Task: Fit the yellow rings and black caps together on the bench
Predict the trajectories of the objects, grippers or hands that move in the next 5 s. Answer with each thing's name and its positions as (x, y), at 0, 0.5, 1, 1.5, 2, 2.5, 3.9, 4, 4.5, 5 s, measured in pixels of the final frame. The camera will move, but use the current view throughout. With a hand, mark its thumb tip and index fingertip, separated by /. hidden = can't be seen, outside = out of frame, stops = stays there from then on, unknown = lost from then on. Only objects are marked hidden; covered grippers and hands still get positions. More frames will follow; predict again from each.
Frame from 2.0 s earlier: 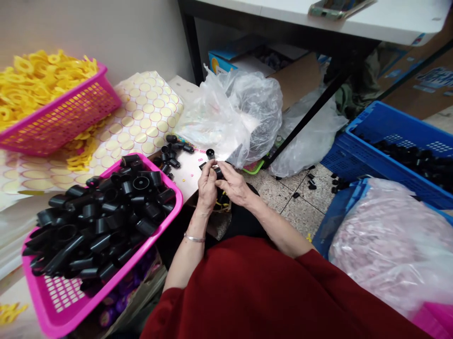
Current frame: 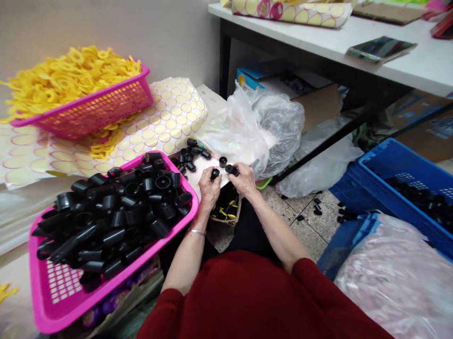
black plastic nozzle cap: (214, 173) (214, 174) (209, 174) (211, 175) (220, 181) (234, 194) (214, 201) (215, 201) (217, 201) (212, 200)
small black plastic cap: hidden hidden hidden hidden (240, 166) (244, 179) (198, 158) (198, 158) (206, 161) (206, 161)
left hand: (221, 175)/(216, 167) (217, 175)/(215, 168) (216, 175)/(211, 169) (216, 177)/(214, 173) (229, 185)/(221, 176) (243, 200)/(232, 185) (222, 204)/(217, 196) (222, 205)/(218, 197) (224, 205)/(220, 196) (219, 204)/(216, 196)
right hand: (232, 173)/(232, 168) (233, 167)/(229, 166) (227, 159)/(222, 157) (202, 154)/(199, 148) (242, 170)/(245, 164) (258, 185)/(256, 177) (199, 159)/(194, 159) (199, 157)/(193, 158) (199, 155)/(193, 156) (185, 154)/(181, 151)

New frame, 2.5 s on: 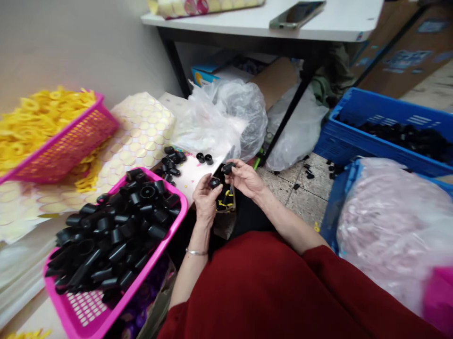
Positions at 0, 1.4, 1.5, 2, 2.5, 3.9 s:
black plastic nozzle cap: (214, 183) (202, 195) (203, 195) (205, 194) (201, 195) (206, 209)
small black plastic cap: (227, 169) (183, 163) (183, 163) (191, 164) stops
left hand: (223, 185)/(211, 175) (208, 196)/(204, 191) (209, 196)/(205, 191) (210, 195)/(207, 190) (206, 196)/(203, 191) (213, 214)/(210, 205)
right hand: (230, 168)/(228, 162) (180, 163)/(175, 165) (179, 161)/(174, 164) (178, 159)/(173, 162) (165, 163)/(161, 162) (130, 173)/(134, 174)

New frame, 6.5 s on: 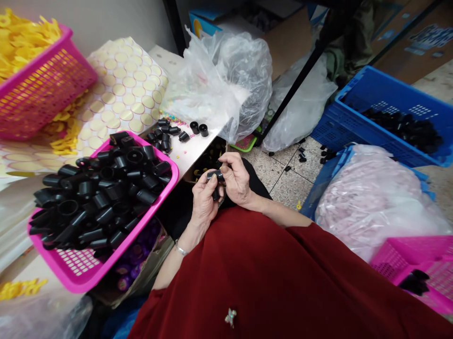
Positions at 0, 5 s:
short black plastic cap: (222, 175) (190, 147)
left hand: (217, 174)/(217, 172) (143, 161)/(140, 153)

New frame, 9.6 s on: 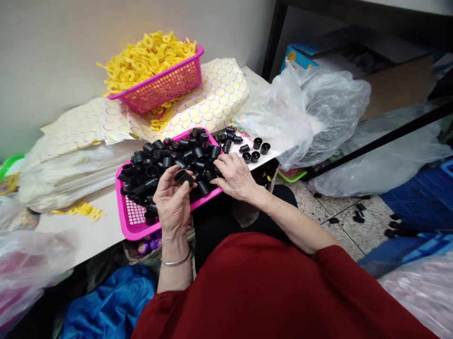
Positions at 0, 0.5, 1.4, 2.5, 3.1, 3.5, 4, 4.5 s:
black plastic nozzle cap: (183, 178) (205, 176) hidden hidden hidden hidden hidden hidden
black cylindrical cap: hidden (228, 170) (252, 181) hidden (254, 153) stops
black plastic nozzle cap: hidden hidden hidden hidden hidden (201, 166) (214, 168) (212, 175)
black plastic cylinder piece: hidden hidden hidden hidden hidden hidden (224, 152) (224, 161)
left hand: (192, 182)/(180, 168) (203, 175)/(203, 180) (251, 192)/(240, 171) (222, 196)/(226, 189) (210, 173)/(205, 174) (210, 168)/(198, 151) (225, 172)/(203, 148) (225, 177)/(206, 155)
right hand: (212, 179)/(212, 166) (233, 168)/(230, 161) (240, 188)/(238, 178) (238, 153)/(236, 153) (234, 143)/(227, 143) (218, 159)/(214, 158) (226, 154)/(223, 142) (224, 168)/(223, 152)

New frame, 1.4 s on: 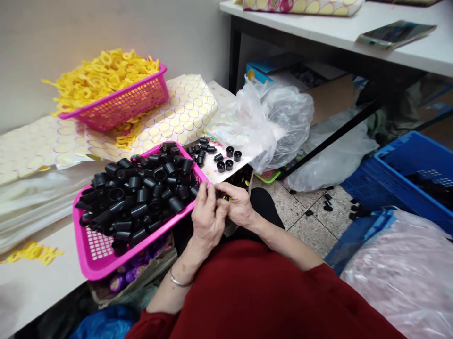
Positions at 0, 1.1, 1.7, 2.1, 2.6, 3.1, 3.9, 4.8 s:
black cylindrical cap: (220, 193) hidden (225, 163) stops
black plastic nozzle cap: hidden hidden hidden (171, 183) (183, 184) (183, 191) (191, 193) (204, 190)
black plastic cylinder piece: hidden hidden hidden hidden (192, 167) (192, 176) (201, 182) (219, 182)
left hand: (224, 203)/(211, 183) (198, 210)/(201, 203) (183, 188)/(179, 189) (182, 183)/(167, 168) (195, 187)/(171, 165) (197, 191)/(175, 171) (203, 199)/(182, 174) (213, 192)/(209, 183)
right hand: (213, 200)/(210, 190) (212, 164)/(210, 164) (208, 155)/(202, 155) (194, 172)/(189, 171) (192, 170)/(190, 157) (192, 183)/(192, 167) (199, 190)/(194, 176) (219, 188)/(217, 174)

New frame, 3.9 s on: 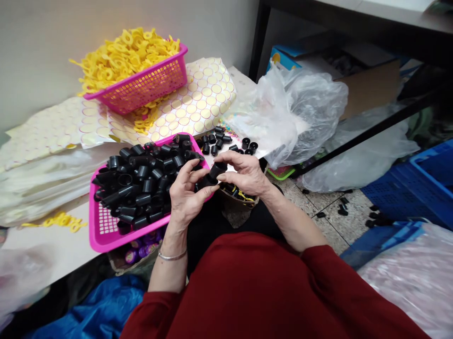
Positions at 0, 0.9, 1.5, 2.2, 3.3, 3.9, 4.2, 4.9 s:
black plastic nozzle cap: (207, 181) (220, 179) (226, 182) (233, 207) (237, 210) (239, 209) (245, 211) (256, 213)
black plastic cylinder piece: (218, 170) (236, 172) (235, 182) (281, 194) (252, 206) (259, 198) (299, 200) hidden
left hand: (219, 188)/(198, 161) (230, 182)/(225, 173) (221, 176)/(227, 171) (231, 191)/(237, 202) (236, 202)/(240, 203) (235, 201)/(239, 202) (244, 202)/(245, 205) (258, 206)/(255, 205)
right hand: (217, 178)/(212, 164) (236, 179)/(235, 164) (233, 190)/(228, 170) (289, 197)/(279, 187) (254, 212)/(253, 198) (264, 196)/(260, 191) (298, 192)/(294, 192) unknown

